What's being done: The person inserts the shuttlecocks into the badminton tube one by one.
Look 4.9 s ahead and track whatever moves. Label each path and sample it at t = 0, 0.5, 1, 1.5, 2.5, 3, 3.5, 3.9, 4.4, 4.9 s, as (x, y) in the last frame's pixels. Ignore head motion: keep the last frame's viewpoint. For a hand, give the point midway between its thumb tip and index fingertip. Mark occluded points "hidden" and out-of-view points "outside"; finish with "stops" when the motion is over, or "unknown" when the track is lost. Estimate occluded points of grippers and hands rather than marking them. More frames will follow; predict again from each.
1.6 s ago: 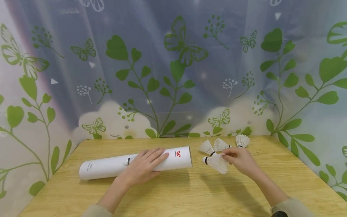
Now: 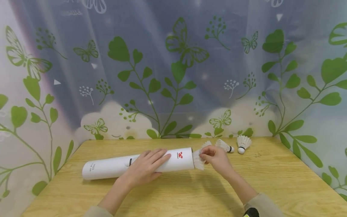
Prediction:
right hand: (199, 153) (198, 153) (196, 153) (193, 153) (193, 153) (201, 150) (211, 145) (210, 143) (207, 142) (204, 144)

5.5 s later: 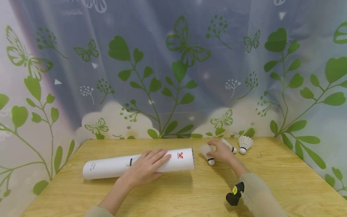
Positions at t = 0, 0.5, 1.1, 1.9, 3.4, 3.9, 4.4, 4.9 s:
white feather shuttlecock: (208, 154) (210, 155) (214, 157) (217, 163) (203, 157) (200, 159) hidden hidden
right hand: (206, 146) (210, 146) (216, 149) (218, 155) (200, 154) (196, 157) (193, 159) (194, 160)

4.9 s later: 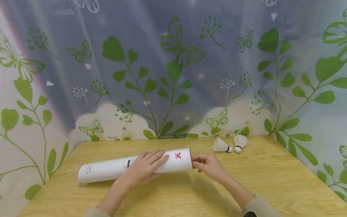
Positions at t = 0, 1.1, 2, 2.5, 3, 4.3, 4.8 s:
white feather shuttlecock: (222, 146) (222, 146) (218, 146) (214, 148) (214, 153) (214, 158) (209, 155)
right hand: (190, 159) (217, 140) (216, 140) (212, 142) (211, 145) (215, 151) (212, 150)

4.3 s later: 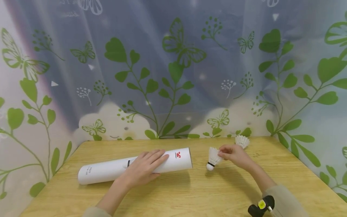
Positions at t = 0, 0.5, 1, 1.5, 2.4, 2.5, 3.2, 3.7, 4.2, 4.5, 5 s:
white feather shuttlecock: (214, 158) (209, 154) (200, 154) (196, 154) (193, 156) hidden hidden hidden hidden hidden hidden
right hand: (215, 151) (213, 150) (204, 153) (197, 158) (193, 158) (192, 158) (192, 160) (197, 159) (222, 149) (235, 142) (243, 137)

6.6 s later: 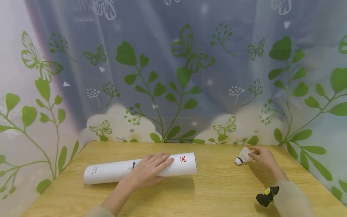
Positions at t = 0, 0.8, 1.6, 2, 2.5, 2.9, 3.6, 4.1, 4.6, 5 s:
white feather shuttlecock: (244, 156) (231, 158) (208, 156) (202, 160) (202, 160) (200, 161) (197, 162) hidden hidden hidden
right hand: (244, 148) (234, 151) (214, 155) (204, 162) (203, 160) (201, 161) (196, 163) (195, 165) stops

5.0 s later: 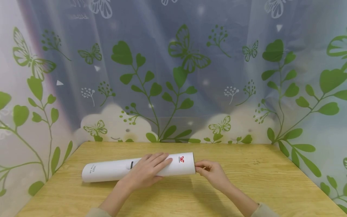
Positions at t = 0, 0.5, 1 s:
white badminton tube: (138, 168) (135, 168) (130, 172)
right hand: (193, 165) (203, 159) (212, 156)

